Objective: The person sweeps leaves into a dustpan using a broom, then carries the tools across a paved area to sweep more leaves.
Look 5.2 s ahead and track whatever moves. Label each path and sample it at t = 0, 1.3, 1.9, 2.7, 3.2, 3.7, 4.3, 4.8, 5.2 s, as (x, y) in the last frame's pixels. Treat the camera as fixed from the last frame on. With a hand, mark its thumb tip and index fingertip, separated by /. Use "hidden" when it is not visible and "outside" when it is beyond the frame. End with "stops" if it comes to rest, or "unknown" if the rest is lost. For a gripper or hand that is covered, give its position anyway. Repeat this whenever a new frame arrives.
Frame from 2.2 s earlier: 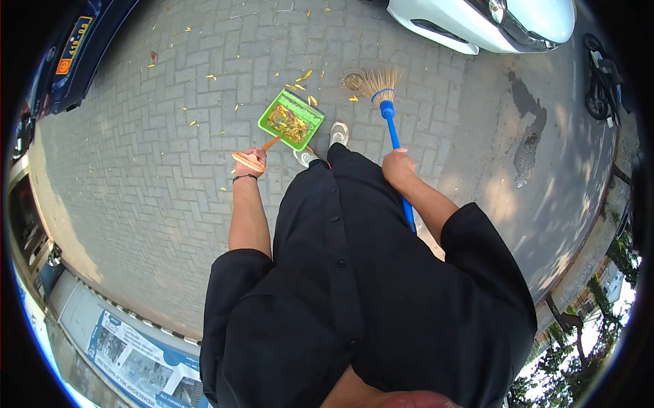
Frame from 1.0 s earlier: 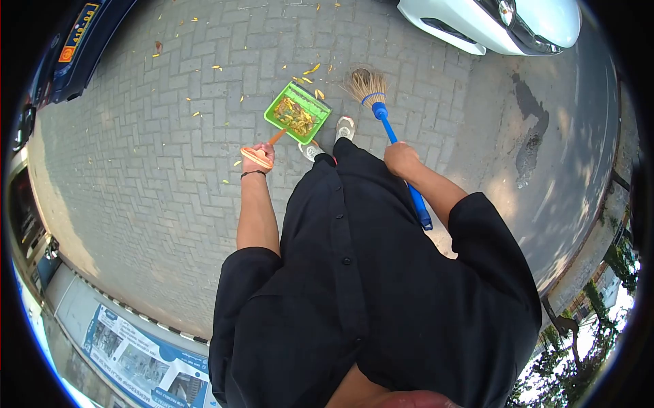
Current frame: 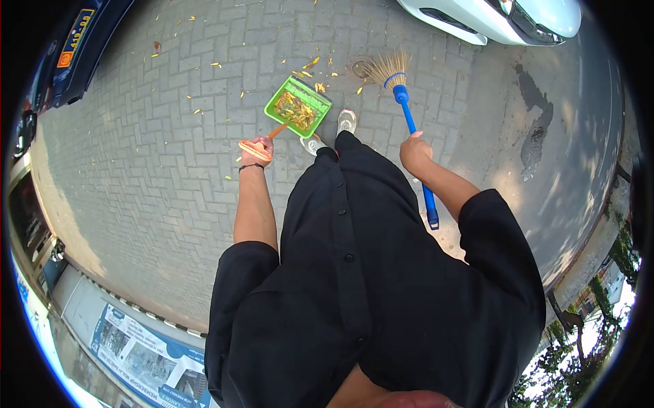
straw broom with blue handle: (403, 100) (368, 51) (320, 117) (349, 137) (288, 200) (337, 89) (289, 175) (301, 164) (277, 191)
green dustpan with orange handle: (296, 110) (291, 112) (281, 132) (265, 162) (263, 168) (259, 162) (258, 167) (256, 173) (254, 175)
left hand: (256, 137)/(260, 139) (261, 149)/(264, 151) (266, 169)/(272, 167) (255, 177)/(259, 178) (251, 176)/(252, 177) (256, 185)/(258, 187) (248, 190)/(252, 188) (246, 193)/(249, 190) (244, 193)/(247, 193)
right hand: (411, 155)/(419, 136) (400, 94)/(403, 92) (351, 158)/(356, 143) (361, 175)/(366, 175) (332, 242)/(335, 237) (353, 123)/(359, 126) (335, 226)/(338, 209) (331, 206)/(338, 196) (326, 236)/(328, 225)

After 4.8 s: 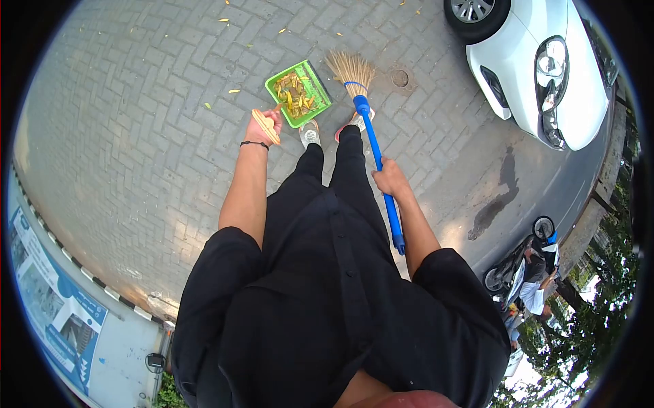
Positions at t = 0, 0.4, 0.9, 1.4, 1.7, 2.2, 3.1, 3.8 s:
straw broom with blue handle: (365, 114) (352, 119) (364, 62) (339, 127) (374, 96) (453, 56) outside hidden
green dustpan with orange handle: (297, 96) (295, 97) (291, 97) (287, 99) (290, 97) (313, 59) (338, 7) hidden
left hand: (269, 111)/(273, 111) (267, 111)/(270, 113) (265, 123)/(269, 124) (269, 115)/(270, 117) (276, 117)/(277, 118) (313, 55)/(314, 59) outside unknown
right hand: (376, 172)/(382, 166) (394, 196)/(391, 186) (369, 101)/(375, 97) (385, 198)/(384, 185) (397, 170)/(404, 177) (467, 111)/(469, 119) outside unknown

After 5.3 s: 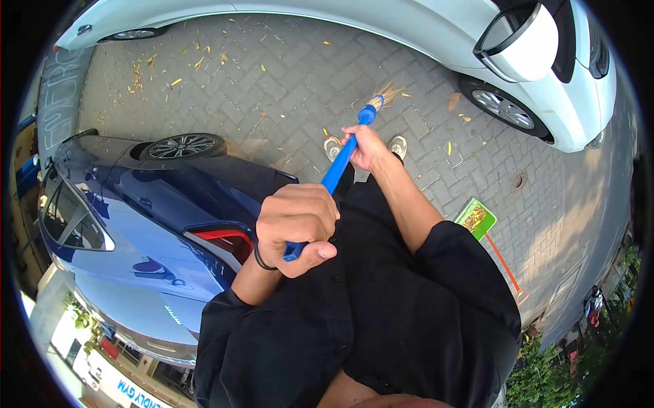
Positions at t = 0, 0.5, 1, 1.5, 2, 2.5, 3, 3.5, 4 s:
straw broom with blue handle: (353, 143) (362, 60) (475, 105) (449, 94) (390, 48) (503, 140) (523, 197) (537, 185) (548, 188)
left hand: (338, 246)/(312, 243) (397, 105)/(384, 110) (531, 211)/(511, 179) (478, 149)/(453, 116) (432, 101)/(416, 86) (534, 232)/(533, 206) (541, 267)/(540, 249) (557, 233)/(558, 219) (574, 228)/(576, 215)
right hand: (345, 127)/(348, 131) (341, 60)/(345, 63) (425, 93)/(428, 97) (416, 92)/(421, 96) (361, 48)/(363, 52) (462, 118)/(462, 122) (491, 168)/(492, 172) (509, 165)/(509, 169) (521, 169)/(520, 170)

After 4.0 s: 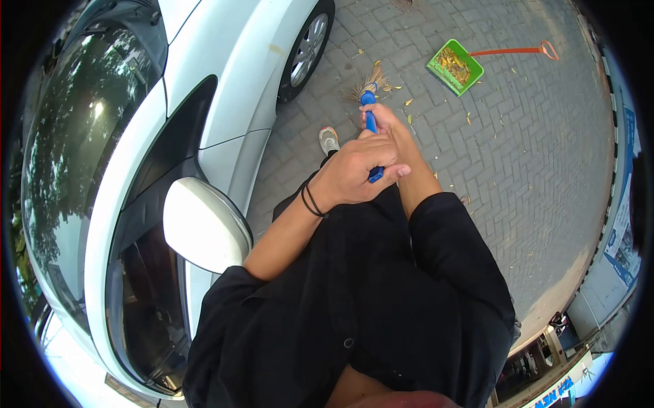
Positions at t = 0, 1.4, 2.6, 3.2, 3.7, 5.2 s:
straw broom with blue handle: (370, 118) (580, 105) (541, 60) (552, 68) (550, 80) (553, 89)
green dustpan with orange handle: (457, 67) (457, 67) (467, 53) (457, 4) (472, 5) (492, 30)
left hand: (405, 171)/(380, 172) (616, 156)/(611, 142) (518, 15)/(515, 12) outside outside (546, 17)/(547, 16)
right hand: (360, 108)/(363, 109) (553, 102)/(549, 103) (538, 71)/(535, 74) (550, 76)/(545, 80) (537, 84)/(534, 88) (557, 73)/(549, 71)

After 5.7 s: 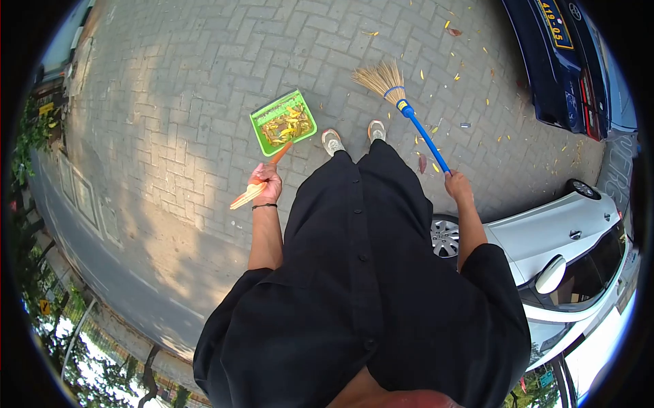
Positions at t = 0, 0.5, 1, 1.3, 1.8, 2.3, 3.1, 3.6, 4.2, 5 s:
straw broom with blue handle: (410, 113) (423, 120) (448, 133) (431, 77) (439, 77) (489, 72) (466, 22) outside (485, 14) (489, 50)
green dustpan with orange handle: (283, 124) (283, 110) (302, 97) (309, 92) (345, 60) (394, 14) outside outside outside outside
left hand: (261, 163)/(267, 160) (267, 134)/(272, 134) (275, 123)/(275, 127) (280, 112)/(280, 117) (311, 79)/(311, 82) (349, 9)/(350, 12) outside outside outside outside
right hand: (448, 172)/(449, 173) (460, 195)/(460, 195) (480, 205)/(483, 203) (464, 151)/(462, 153) (467, 136)/(464, 140) (526, 143)/(522, 145) (493, 57)/(494, 68) (479, 19)/(484, 29) (508, 40)/(507, 51) (499, 86)/(494, 96)

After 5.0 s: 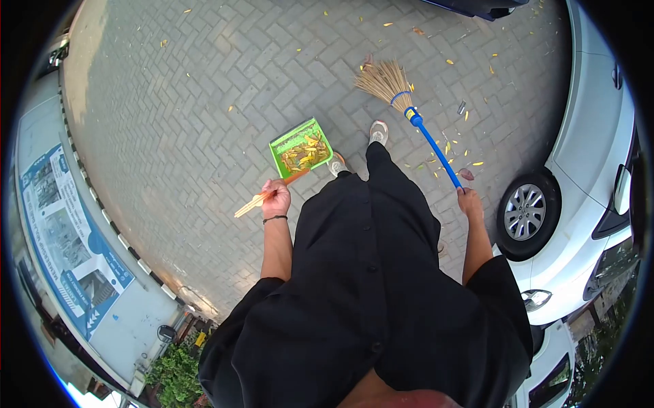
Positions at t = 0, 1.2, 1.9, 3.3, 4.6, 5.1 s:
straw broom with blue handle: (418, 122) (445, 147) (426, 146) (507, 201) (533, 253) (580, 170)
green dustpan with orange handle: (300, 151) (296, 172) (354, 224) (456, 268) (467, 264) (488, 231)
left hand: (268, 180)/(268, 186) (283, 202)/(283, 209) (333, 255)/(334, 257) (441, 296)/(441, 296) (454, 286)/(453, 288) (473, 265)/(473, 269)
right hand: (460, 188)/(464, 190) (489, 203)/(493, 207) (460, 196)/(462, 195) (504, 230)/(505, 227) (542, 276)/(540, 278) (582, 198)/(581, 198)

